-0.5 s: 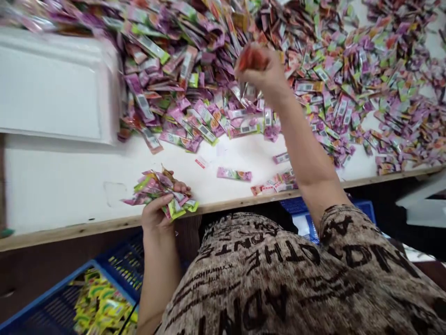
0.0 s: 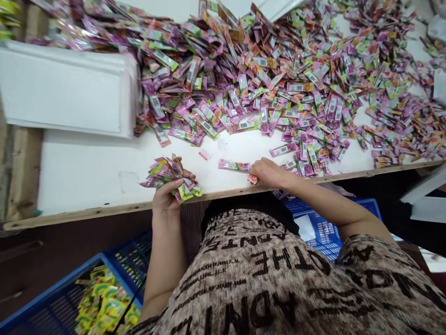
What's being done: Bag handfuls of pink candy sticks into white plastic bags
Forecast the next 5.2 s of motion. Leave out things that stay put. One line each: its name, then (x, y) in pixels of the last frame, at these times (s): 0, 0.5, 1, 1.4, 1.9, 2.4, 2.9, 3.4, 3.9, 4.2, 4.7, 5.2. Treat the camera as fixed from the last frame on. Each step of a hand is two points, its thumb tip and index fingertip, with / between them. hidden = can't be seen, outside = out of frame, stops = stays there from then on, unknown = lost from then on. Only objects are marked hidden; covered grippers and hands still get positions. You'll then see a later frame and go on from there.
bunch of pink and green candy sticks: (173, 178) (222, 168) (212, 160) (217, 166) (225, 160) (266, 148) (238, 158) (240, 162) (242, 155) (243, 150) (254, 168) (259, 198)
small handful of red candy sticks: (253, 178) (243, 148) hidden hidden hidden hidden hidden hidden hidden hidden hidden hidden
white plastic bag: (64, 91) (64, 91) (64, 91) (64, 91) (64, 91) (62, 94) (193, 167) (185, 148) (213, 117) (243, 87) (239, 133) (248, 155)
white plastic bag: hidden hidden hidden hidden hidden (81, 101) (154, 171) stops
white plastic bag: hidden hidden hidden hidden hidden (77, 92) (134, 136) stops
left hand: (182, 181)/(179, 166) (241, 176)/(232, 149) (231, 164)/(221, 153) (221, 167)/(219, 155) (204, 179)/(205, 161) (107, 121)/(109, 120) (228, 163)/(225, 167) (234, 155)/(237, 157) (241, 158)/(243, 160) (233, 156)/(231, 133) (251, 178)/(244, 153) (258, 197)/(245, 169)
right hand: (255, 176)/(255, 178) (230, 154)/(229, 142) (218, 151)/(216, 140) (217, 190)/(212, 151) (222, 172)/(223, 160) (259, 153)/(264, 144) (244, 166)/(243, 140) (244, 164)/(236, 157) (235, 167)/(236, 165) (238, 156)/(241, 146) (248, 168)/(253, 161) (263, 188)/(261, 176)

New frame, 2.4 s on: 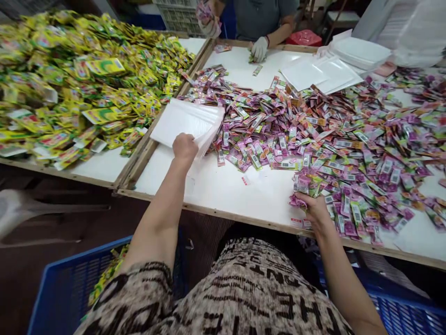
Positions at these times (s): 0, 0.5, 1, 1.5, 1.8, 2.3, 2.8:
bunch of pink and green candy sticks: (304, 191) (275, 192) (275, 196) (279, 191) (282, 187) (288, 206) (288, 238)
white plastic bag: (185, 127) (237, 188) (237, 172) (265, 155) (296, 140) (284, 173) (288, 193)
white plastic bag: (190, 130) (207, 182) stops
white plastic bag: (192, 127) (207, 156) stops
left hand: (198, 144)/(198, 143) (264, 194)/(261, 196) (273, 189)/(275, 191) (279, 194)/(280, 195) (273, 190)/(276, 170) (283, 215)/(282, 190) (287, 237)/(279, 204)
right hand: (296, 194)/(302, 187) (278, 201)/(283, 178) (278, 199)/(273, 190) (269, 199)/(270, 197) (277, 190)/(280, 183) (283, 205)/(289, 199) (295, 229)/(295, 216)

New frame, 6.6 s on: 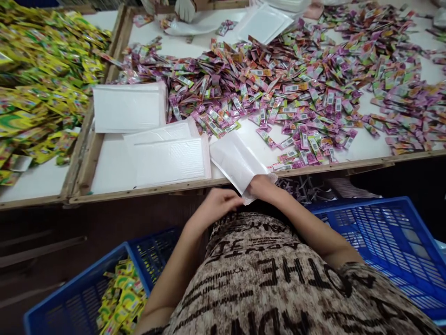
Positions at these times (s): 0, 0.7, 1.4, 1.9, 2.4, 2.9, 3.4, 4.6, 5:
white plastic bag: (239, 163) (239, 160) (246, 169) (235, 161) (234, 160) (302, 160) outside hidden hidden
left hand: (246, 191)/(243, 195) (248, 194)/(254, 178) (243, 198)/(253, 192) (231, 186)/(233, 186) (223, 182)/(220, 191) (228, 182)/(223, 177) (235, 167)/(232, 164) unknown
right hand: (247, 184)/(242, 182) (273, 174)/(273, 176) (278, 168)/(273, 173) (262, 171)/(266, 165) (252, 163)/(257, 160) (325, 162)/(318, 158) outside outside outside

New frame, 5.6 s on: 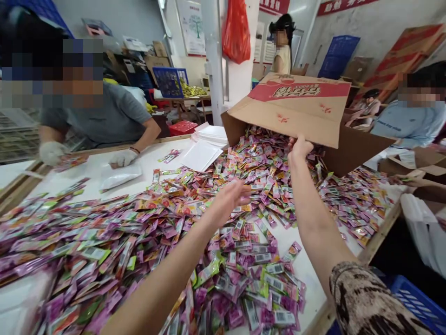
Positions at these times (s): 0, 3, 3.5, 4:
cardboard box with red print: (300, 116) (267, 167) (210, 145) (240, 118)
left hand: (242, 185)/(247, 187) (226, 231)/(223, 227) (197, 232)/(192, 225) unknown

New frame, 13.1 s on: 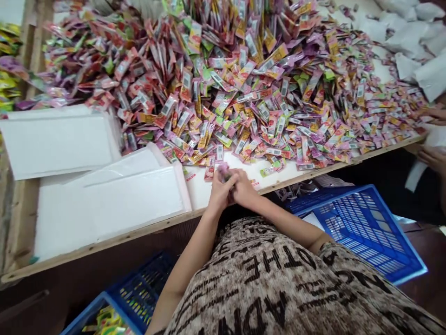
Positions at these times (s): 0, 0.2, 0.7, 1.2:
small bunch of pink candy sticks: (224, 173) (220, 180) (231, 180) (230, 181)
left hand: (233, 171)/(229, 169) (225, 170)/(224, 173) (242, 176)/(237, 171) (242, 179)/(238, 172)
right hand: (231, 183)/(228, 173) (248, 185)/(243, 182) (311, 156)/(312, 154) (281, 166)/(285, 162)

